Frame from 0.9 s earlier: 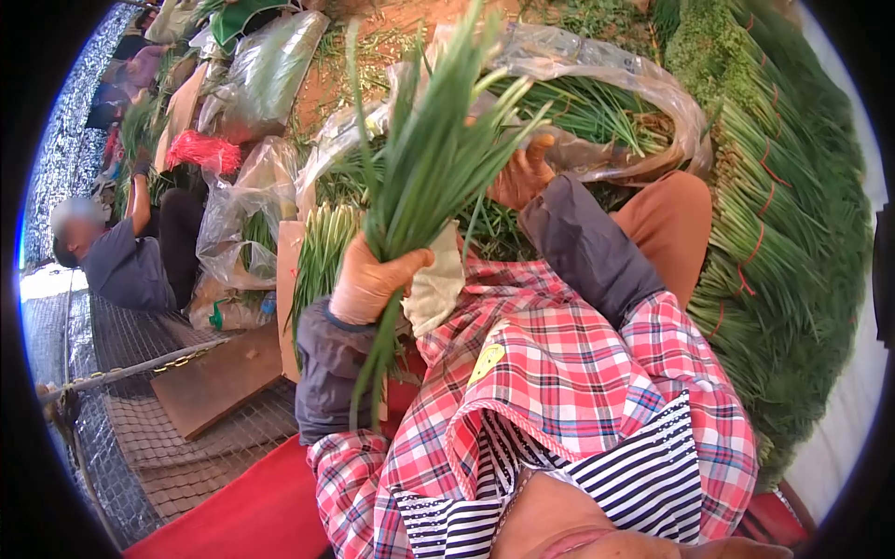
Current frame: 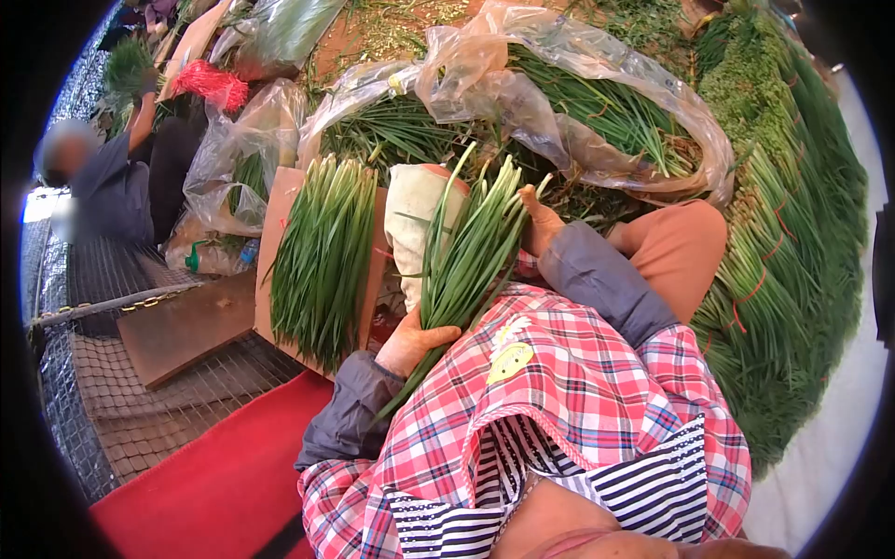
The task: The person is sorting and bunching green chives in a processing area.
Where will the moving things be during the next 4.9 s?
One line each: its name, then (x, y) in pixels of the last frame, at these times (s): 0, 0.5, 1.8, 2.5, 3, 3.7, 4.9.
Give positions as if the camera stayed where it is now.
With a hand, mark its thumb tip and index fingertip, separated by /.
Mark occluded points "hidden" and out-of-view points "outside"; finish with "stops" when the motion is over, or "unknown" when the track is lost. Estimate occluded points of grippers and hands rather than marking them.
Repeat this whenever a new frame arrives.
bunch of green chives: (468, 259) (483, 258) (524, 237) (527, 221) (601, 241) (659, 235) (595, 249)
left hand: (457, 331)/(457, 296) (433, 267)/(408, 222) (506, 215)/(498, 189) (550, 231)/(545, 200) (495, 182)/(550, 143) (544, 146)/(610, 128) (584, 198)/(607, 180)
right hand: (534, 186)/(498, 188) (541, 175)/(509, 171) (538, 169)/(530, 131) (526, 160)/(501, 120) (534, 192)/(510, 167) (548, 159)/(550, 147) (522, 171)/(528, 175)

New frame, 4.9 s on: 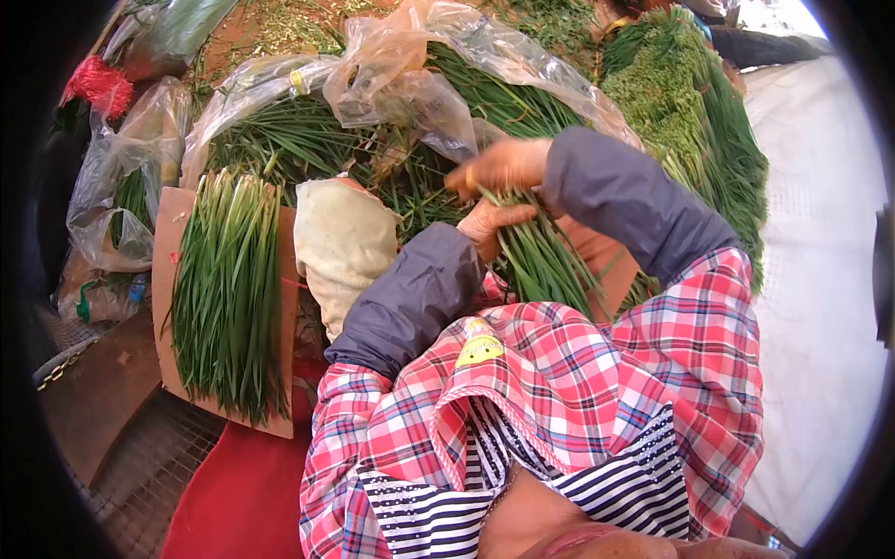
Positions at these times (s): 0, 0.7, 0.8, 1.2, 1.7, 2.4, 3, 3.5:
bunch of green chives: (538, 254) (546, 262) (542, 258) (542, 257) (518, 258) (529, 248) (521, 251) (558, 268)
left hand: (529, 207)/(543, 187) (524, 198)/(531, 178) (523, 198)/(529, 175) (503, 183)/(511, 167) (503, 188)/(512, 173) (470, 168)/(505, 164) (509, 192)/(514, 169) (529, 202)/(531, 185)
right hand: (471, 182)/(462, 184) (515, 174)/(482, 128) (520, 172)/(486, 130) (620, 143)/(591, 134) (503, 201)/(511, 161) (535, 205)/(539, 196) (518, 209)/(522, 202) (513, 173)/(513, 121)

